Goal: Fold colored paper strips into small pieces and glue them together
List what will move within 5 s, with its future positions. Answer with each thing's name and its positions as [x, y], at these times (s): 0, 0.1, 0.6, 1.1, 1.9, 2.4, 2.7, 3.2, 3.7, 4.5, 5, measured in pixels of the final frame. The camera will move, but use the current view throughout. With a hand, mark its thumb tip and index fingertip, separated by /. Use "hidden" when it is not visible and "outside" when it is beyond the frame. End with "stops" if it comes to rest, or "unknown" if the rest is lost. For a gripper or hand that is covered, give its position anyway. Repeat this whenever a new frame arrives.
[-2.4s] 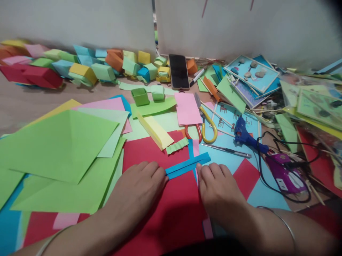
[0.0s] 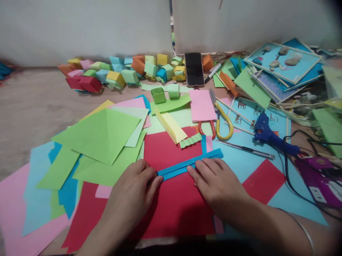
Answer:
folded blue paper strip: [186, 166] [187, 166] [187, 166] [186, 164] [187, 166] [183, 169] [182, 169] [184, 171] [188, 176] [173, 147] [177, 139]
left hand: [159, 173]/[155, 184] [159, 174]/[155, 185] [155, 181]/[160, 182] [184, 194]/[180, 169] [150, 198]/[148, 197] [161, 172]/[161, 177] [164, 171]/[160, 179] [171, 173]/[170, 177] [174, 175]/[184, 170] [156, 152]/[155, 151] [118, 135]/[125, 138]
right hand: [197, 177]/[189, 167] [197, 176]/[189, 167] [197, 177]/[188, 167] [197, 179]/[188, 168] [196, 177]/[189, 167] [198, 170]/[195, 169] [201, 168]/[200, 172] [201, 168]/[199, 172] [197, 171]/[199, 175] [186, 142]/[187, 145] [195, 144]/[195, 149]

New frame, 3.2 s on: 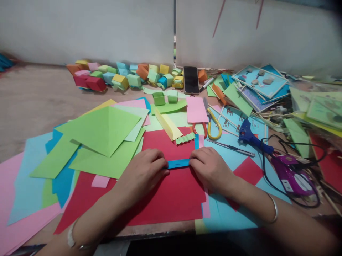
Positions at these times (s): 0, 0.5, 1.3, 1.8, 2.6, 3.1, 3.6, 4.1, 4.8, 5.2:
folded blue paper strip: [178, 164] [181, 169] [171, 140] [174, 133] [145, 134] [164, 162] [168, 153] [169, 148] [174, 147] [171, 145]
left hand: [166, 165]/[165, 170] [169, 166]/[178, 163] [157, 141]/[155, 143] [126, 124]/[130, 129] [146, 131]/[146, 130] [168, 155]/[163, 149] [155, 142]/[154, 139] [160, 146]/[160, 142] [158, 157]/[168, 144] [152, 145]/[158, 144]
right hand: [193, 161]/[191, 166] [190, 163]/[192, 168] [182, 136]/[183, 141] [189, 138]/[189, 143] [181, 149]/[182, 156] [177, 165]/[166, 162] [183, 160]/[181, 166] [188, 153]/[188, 159] [192, 149]/[192, 156] [187, 148]/[184, 148]

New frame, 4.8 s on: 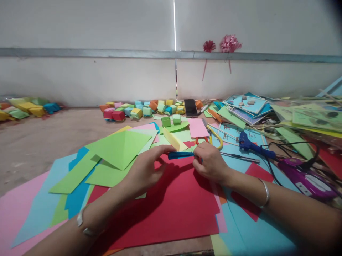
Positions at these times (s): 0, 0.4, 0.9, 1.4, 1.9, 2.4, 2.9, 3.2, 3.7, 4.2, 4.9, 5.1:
folded blue paper strip: [181, 154] [179, 152] [177, 150] [181, 154] [189, 155] [199, 156] [208, 150] [216, 136] [207, 151] [211, 166] [204, 167] [204, 168]
left hand: [168, 164]/[176, 151] [163, 151]/[167, 152] [162, 148]/[163, 149] [170, 161]/[174, 157] [197, 156]/[189, 162] [210, 157]/[197, 166] [208, 161]/[204, 167] [207, 144]/[204, 152] [200, 161]/[196, 168] [214, 163]/[212, 167] [211, 159]/[205, 167] [211, 160]/[205, 167]
right hand: [197, 158]/[199, 163] [193, 154]/[190, 155] [190, 151]/[189, 155] [192, 146]/[191, 148] [193, 147]/[196, 151] [200, 150]/[206, 154] [210, 145]/[214, 150] [218, 134]/[219, 134] [213, 140]/[214, 143] [212, 145]/[213, 148] [206, 156]/[205, 154] [205, 156]/[204, 154]

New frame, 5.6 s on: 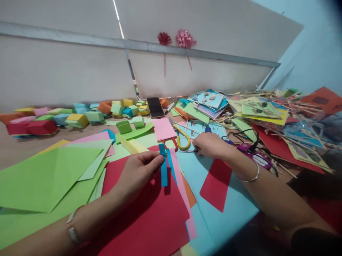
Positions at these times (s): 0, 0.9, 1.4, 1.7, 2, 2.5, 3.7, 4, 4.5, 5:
folded blue paper strip: [164, 166] [162, 163] [163, 164] [163, 164] [160, 162] [161, 159] [162, 155] [163, 154] [164, 161] [163, 159]
black and silver pen: [198, 151] [177, 153] [179, 155] [179, 154] [177, 155] [177, 154] [178, 154] [177, 155] [180, 153] [178, 152]
left hand: [168, 157]/[164, 165] [167, 154]/[167, 158] [167, 155]/[169, 157] [168, 158]/[170, 155] [166, 156]/[168, 154] [165, 155]/[167, 155] [168, 158]/[167, 157] [169, 159]/[167, 159] [165, 154]/[167, 155] [166, 152]/[169, 159]
right hand: [203, 152]/[199, 152] [174, 153]/[164, 154] [178, 158]/[161, 152] [182, 158]/[164, 158] [177, 157]/[161, 151] [177, 158]/[160, 153] [175, 158]/[162, 150] [175, 158]/[161, 153] [181, 153]/[162, 150] [179, 147]/[163, 146]

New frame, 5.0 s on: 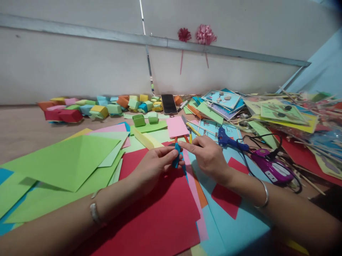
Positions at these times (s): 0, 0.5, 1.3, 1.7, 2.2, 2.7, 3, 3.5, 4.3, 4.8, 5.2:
folded blue paper strip: [176, 156] [181, 155] [182, 156] [183, 151] [175, 145] [179, 146] [180, 146] [180, 147] [175, 160] [180, 153] [185, 165]
black and silver pen: [193, 150] [198, 156] [203, 154] [201, 152] [191, 155] [194, 153] [193, 154] [193, 155] [194, 154] [197, 158] [211, 166]
left hand: [180, 149]/[182, 156] [187, 158]/[185, 164] [187, 164]/[189, 165] [187, 158]/[188, 156] [181, 152]/[181, 148] [184, 151]/[183, 153] [185, 153]/[184, 154] [182, 154]/[182, 156] [179, 146]/[183, 156] [184, 159]/[183, 163] [192, 171]/[192, 171]
right hand: [194, 146]/[178, 142] [184, 154]/[175, 154] [186, 151]/[183, 157] [186, 152]/[180, 150] [183, 160]/[183, 154] [182, 155]/[183, 150] [183, 155]/[178, 148] [183, 155]/[176, 148] [186, 153]/[176, 153] [184, 154]/[177, 153] [189, 159]/[190, 167]

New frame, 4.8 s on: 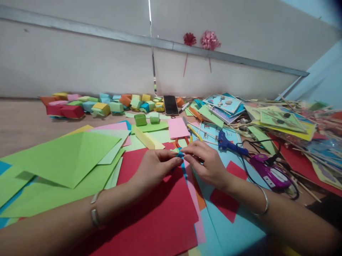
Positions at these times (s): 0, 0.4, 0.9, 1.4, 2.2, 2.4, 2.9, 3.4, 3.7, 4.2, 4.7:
folded blue paper strip: [181, 154] [186, 167] [182, 154] [181, 149] [185, 155] [186, 156] [186, 156] [186, 155] [185, 155] [179, 148] [180, 152]
black and silver pen: [199, 159] [212, 168] [206, 157] [215, 146] [242, 161] stops
left hand: [185, 160]/[183, 165] [192, 173]/[193, 173] [187, 160]/[177, 155] [181, 155]/[175, 158] [180, 164]/[182, 166] [181, 165]/[182, 167] [185, 165]/[186, 166] [182, 162]/[184, 164] [182, 161]/[183, 163] [177, 147]/[177, 149] [179, 150]/[178, 152]
right hand: [185, 155]/[178, 154] [190, 161]/[191, 168] [187, 156]/[180, 151] [201, 144]/[197, 149] [183, 153]/[181, 151] [187, 156]/[183, 148] [186, 153]/[188, 152] [185, 153]/[188, 153] [187, 154]/[187, 152] [184, 154]/[182, 151] [187, 155]/[184, 157]

